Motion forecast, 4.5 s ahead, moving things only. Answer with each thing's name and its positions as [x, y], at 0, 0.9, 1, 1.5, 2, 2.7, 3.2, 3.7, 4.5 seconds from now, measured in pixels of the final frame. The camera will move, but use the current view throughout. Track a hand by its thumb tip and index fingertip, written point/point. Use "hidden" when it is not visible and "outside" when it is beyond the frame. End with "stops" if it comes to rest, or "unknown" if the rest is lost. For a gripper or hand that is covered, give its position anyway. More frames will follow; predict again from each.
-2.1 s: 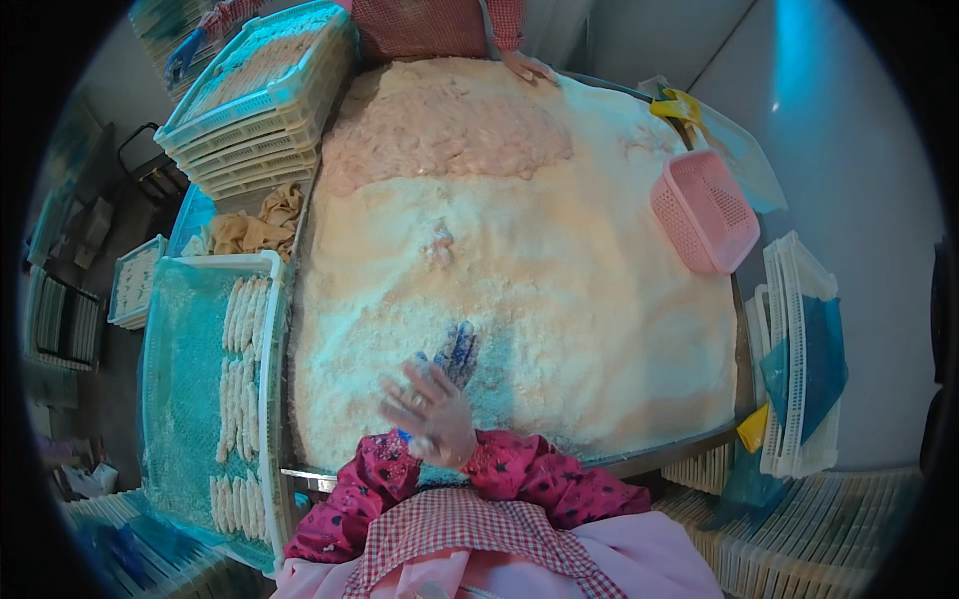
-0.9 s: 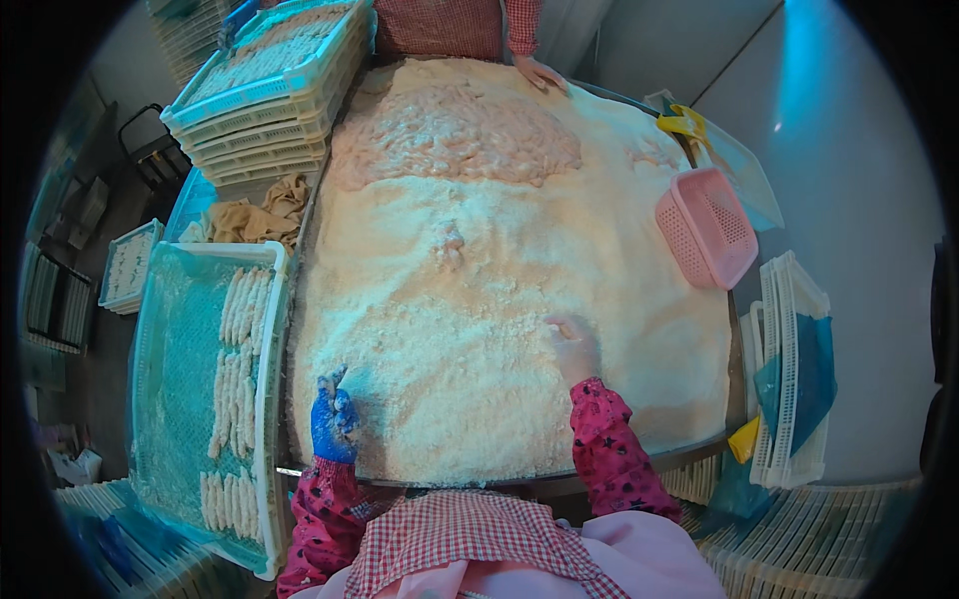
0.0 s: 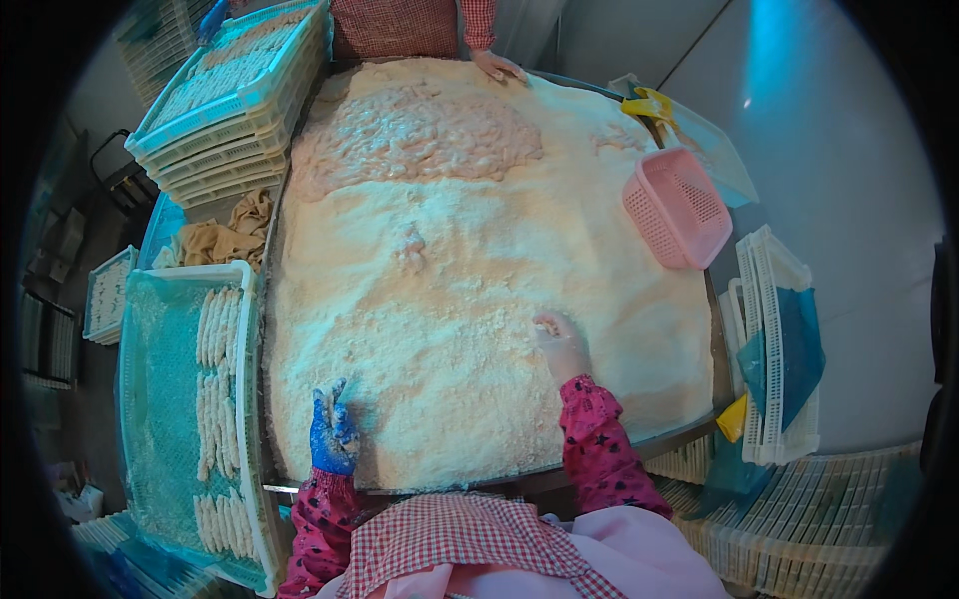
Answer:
flour-coated meat strip: [336, 419] [428, 373] [422, 375] [402, 381] [432, 367] [445, 368] [416, 378] [217, 449] hidden
left hand: [320, 393]/[345, 382] [412, 395]/[408, 331] [447, 423]/[428, 338] [405, 366]/[410, 313] [454, 410]/[437, 342] [448, 414]/[449, 346] [433, 442]/[416, 343] [203, 427]/[204, 406] [159, 489]/[162, 481]
right hand: [528, 338]/[528, 328] [429, 423]/[432, 357] [425, 436]/[444, 351] [407, 440]/[457, 345] [448, 446]/[448, 351] unknown

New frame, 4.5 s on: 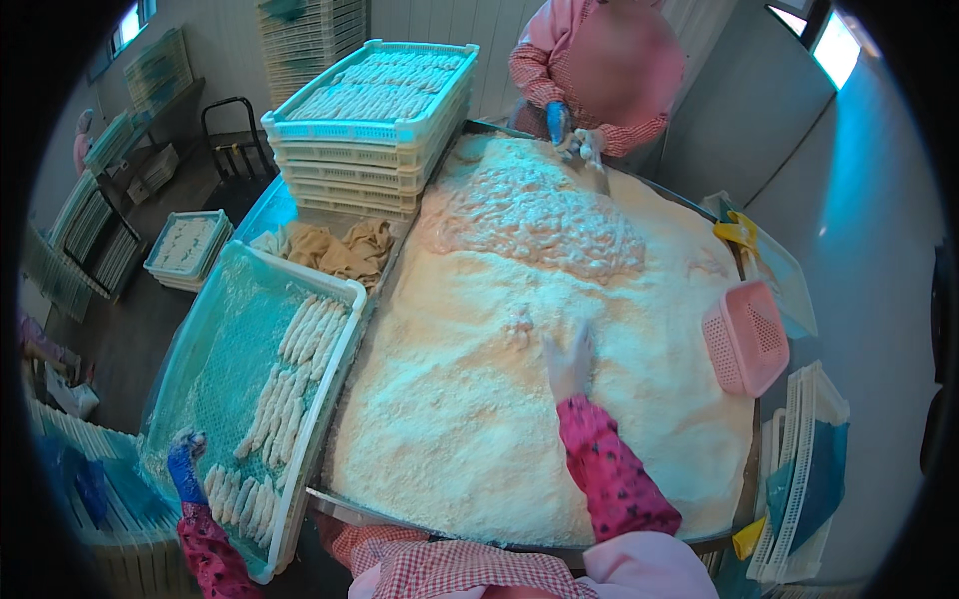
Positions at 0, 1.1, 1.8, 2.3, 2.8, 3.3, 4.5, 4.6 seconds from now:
small pink raw meat piece: [520, 328] [520, 328] [520, 328] [477, 434] [480, 417] [442, 439] [247, 388] [248, 383]
left hand: [182, 436]/[189, 431] [482, 442]/[475, 407] [437, 420]/[444, 404] [457, 450]/[458, 424] [469, 413]/[471, 401] [428, 444]/[427, 427] [232, 383]/[235, 373] [237, 380]/[241, 372]
right hand: [544, 338]/[581, 317] [539, 427]/[549, 409] [551, 444]/[559, 422] [506, 446]/[512, 430] [530, 408]/[551, 387] [525, 422]/[524, 405] [480, 446]/[465, 429] [479, 446]/[463, 431]

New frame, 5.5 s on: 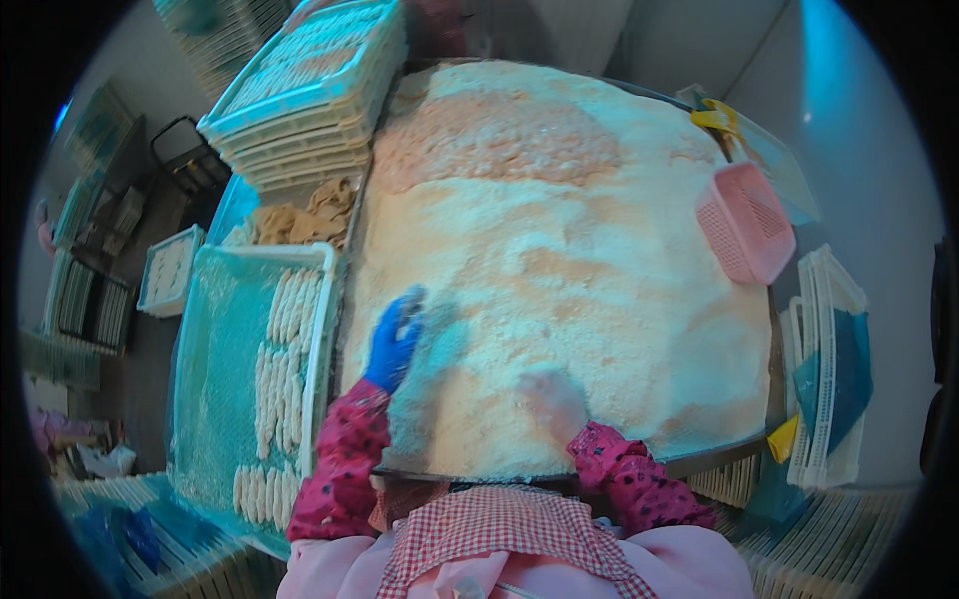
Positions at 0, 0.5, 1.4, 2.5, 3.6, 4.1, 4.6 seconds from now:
small flour-coated meat piece: hidden hidden hidden hidden [489, 352] [421, 388] [379, 399]
left hand: [418, 322]/[414, 296] [507, 382]/[510, 370] [487, 396]/[494, 392] [514, 453]/[526, 444] [442, 376]/[444, 355] [420, 392]/[417, 379] [388, 402]/[379, 387]
right hand: [531, 395]/[523, 383] [571, 363]/[569, 354] [558, 320]/[560, 304] [415, 264]/[415, 257] [512, 353]/[505, 336] [477, 369]/[469, 357] [458, 361]/[452, 348]

